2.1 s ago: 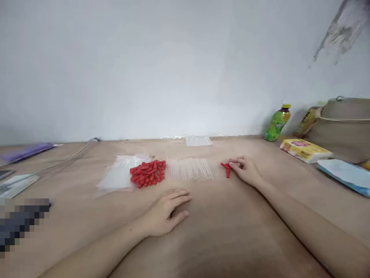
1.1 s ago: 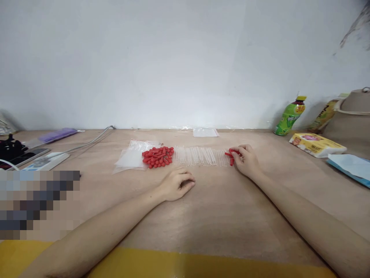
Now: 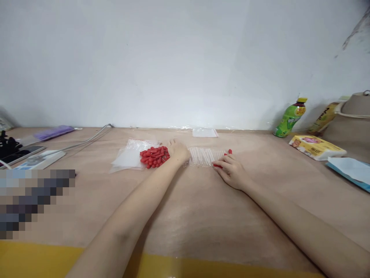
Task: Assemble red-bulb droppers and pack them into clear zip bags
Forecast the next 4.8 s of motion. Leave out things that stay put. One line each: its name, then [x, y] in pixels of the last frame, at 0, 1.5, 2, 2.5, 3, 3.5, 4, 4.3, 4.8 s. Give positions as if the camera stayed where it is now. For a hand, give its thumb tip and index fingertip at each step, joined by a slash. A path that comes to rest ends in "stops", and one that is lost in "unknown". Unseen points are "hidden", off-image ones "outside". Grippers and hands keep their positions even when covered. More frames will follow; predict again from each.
red rubber bulb: [217, 164] [208, 166] [207, 169] [206, 172] [208, 170] [209, 171] [209, 171] [210, 167] [236, 136]
clear glass dropper tube: hidden [196, 166] [197, 169] [197, 172] [197, 171] [198, 171] [199, 171] [199, 168] [235, 154]
left hand: [187, 150]/[181, 148] [191, 170]/[197, 169] [192, 173]/[199, 170] [193, 176]/[201, 174] [191, 175]/[194, 172] [192, 173]/[195, 172] [196, 173]/[198, 173] [196, 172]/[199, 170] [196, 177]/[200, 174]
right hand: [217, 167]/[212, 165] [205, 170]/[201, 167] [204, 173]/[199, 170] [205, 176]/[200, 175] [205, 173]/[203, 172] [205, 174]/[204, 174] [204, 175]/[203, 174] [205, 171]/[203, 168] [232, 138]/[230, 136]

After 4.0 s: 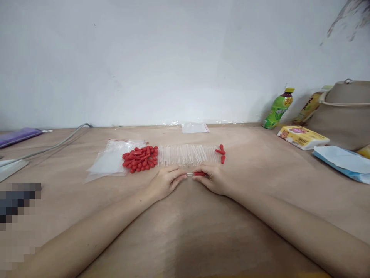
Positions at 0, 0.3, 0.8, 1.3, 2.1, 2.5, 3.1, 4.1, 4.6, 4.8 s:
red rubber bulb: [199, 174] [200, 169] [226, 131] [228, 142] hidden hidden hidden [224, 144] stops
red rubber bulb: [220, 152] [220, 152] [220, 152] [220, 152] [221, 149] [223, 145] [222, 142] [200, 171] [201, 175] [201, 175]
clear glass dropper tube: [188, 175] [188, 171] [226, 151] [230, 153] hidden hidden hidden [230, 154] stops
left hand: [185, 176]/[188, 175] [185, 175]/[189, 172] [185, 180]/[190, 176] [185, 180]/[190, 178] [184, 168]/[184, 166] [185, 149]/[177, 150] [184, 147]/[177, 149] [181, 176]/[186, 173] [182, 178]/[190, 175] [182, 178]/[190, 176]
right hand: [194, 177]/[193, 176] [196, 173]/[193, 170] [222, 133]/[221, 131] [224, 143]/[225, 140] [216, 151]/[219, 152] [216, 146]/[219, 147] [215, 142]/[218, 144] [198, 176]/[194, 175] stops

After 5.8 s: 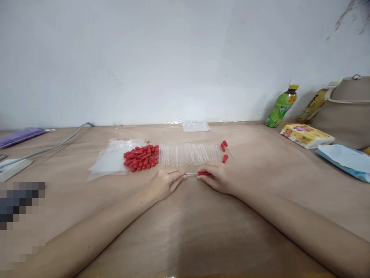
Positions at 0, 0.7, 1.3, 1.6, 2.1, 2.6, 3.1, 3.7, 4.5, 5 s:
red rubber bulb: [203, 174] [210, 151] [230, 140] [231, 142] [230, 142] stops
red rubber bulb: [223, 147] [223, 147] [223, 147] [223, 147] [224, 145] [231, 142] [238, 139] [232, 141] [200, 167] [203, 173]
clear glass dropper tube: [190, 175] [194, 162] [233, 151] [233, 152] [232, 153] [230, 153] stops
clear glass dropper tube: hidden hidden hidden hidden hidden hidden hidden [185, 165] [190, 169] [192, 173]
left hand: [185, 177]/[189, 174] [189, 183]/[192, 166] [186, 180]/[191, 167] [186, 179]/[191, 171] [186, 174]/[187, 170] [187, 148]/[181, 149] [189, 146]/[182, 148] [183, 168]/[184, 169] [182, 172]/[186, 171] [184, 176]/[191, 173]
right hand: [201, 176]/[198, 176] [204, 156]/[205, 146] [227, 143]/[229, 139] [228, 142]/[230, 140] [222, 145]/[222, 143] unknown

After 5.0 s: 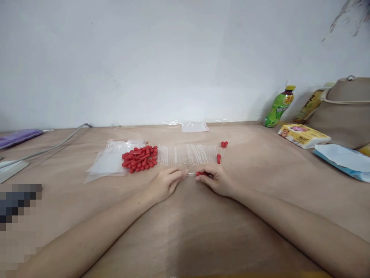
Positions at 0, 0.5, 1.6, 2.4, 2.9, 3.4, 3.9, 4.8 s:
red rubber bulb: [201, 174] [201, 177] [201, 176] [231, 133] [228, 141] stops
clear glass dropper tube: [190, 174] [191, 177] [191, 176] [228, 151] hidden hidden hidden hidden
left hand: [182, 177]/[190, 174] [182, 179]/[192, 177] [188, 178]/[190, 178] [187, 179]/[191, 161] [187, 179]/[191, 165] [187, 179]/[191, 168] [187, 176]/[190, 168] [191, 149]/[185, 149]
right hand: [197, 177]/[196, 179] [198, 180]/[196, 181] [198, 179]/[196, 179] [226, 138]/[228, 131] [219, 146]/[226, 144] [221, 149]/[228, 140] [223, 143]/[229, 141] [217, 157]/[218, 158]

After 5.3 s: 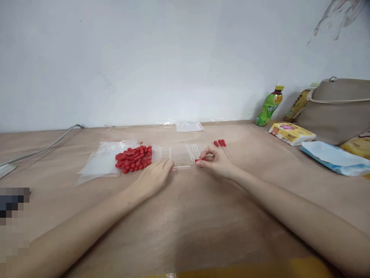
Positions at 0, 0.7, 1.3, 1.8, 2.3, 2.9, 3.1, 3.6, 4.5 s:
red rubber bulb: [199, 161] [197, 171] [199, 174] [197, 172] [197, 173] [200, 164] [213, 143] [220, 138] [217, 140]
clear glass dropper tube: [181, 167] [184, 172] [187, 175] [184, 172] [185, 174] [187, 172] [198, 159] hidden hidden
left hand: [173, 168]/[173, 171] [169, 175]/[180, 170] [174, 177]/[187, 172] [175, 176]/[181, 170] [178, 177]/[183, 174] [182, 178]/[185, 166] [180, 177]/[182, 164] [181, 178]/[183, 177] [171, 163]/[170, 163]
right hand: [198, 163]/[201, 158] [195, 173]/[191, 172] [195, 177]/[193, 178] [195, 174]/[191, 173] [194, 176]/[190, 175] [193, 168]/[193, 158] [205, 147]/[207, 142] [219, 140]/[219, 139] [209, 150]/[210, 151]

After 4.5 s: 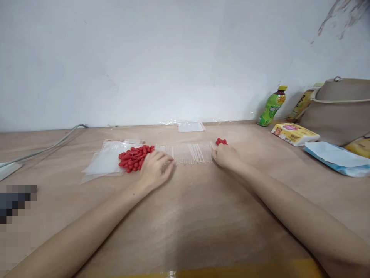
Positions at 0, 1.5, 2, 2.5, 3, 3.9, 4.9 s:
red rubber bulb: hidden hidden [179, 174] [178, 168] [180, 173] [179, 177] [225, 142]
clear glass dropper tube: hidden [193, 161] [193, 164] [190, 169] [190, 173] [190, 176] [232, 153]
left hand: [173, 162]/[172, 163] [152, 145]/[155, 142] [178, 177]/[185, 174] [180, 170]/[180, 169] [181, 174]/[185, 175] [184, 180]/[185, 175] [180, 176]/[182, 174]
right hand: [211, 150]/[212, 151] [201, 162]/[198, 163] [200, 166]/[196, 165] [198, 172]/[195, 171] [197, 174]/[193, 175] [193, 175]/[196, 180] [221, 143]/[226, 149]

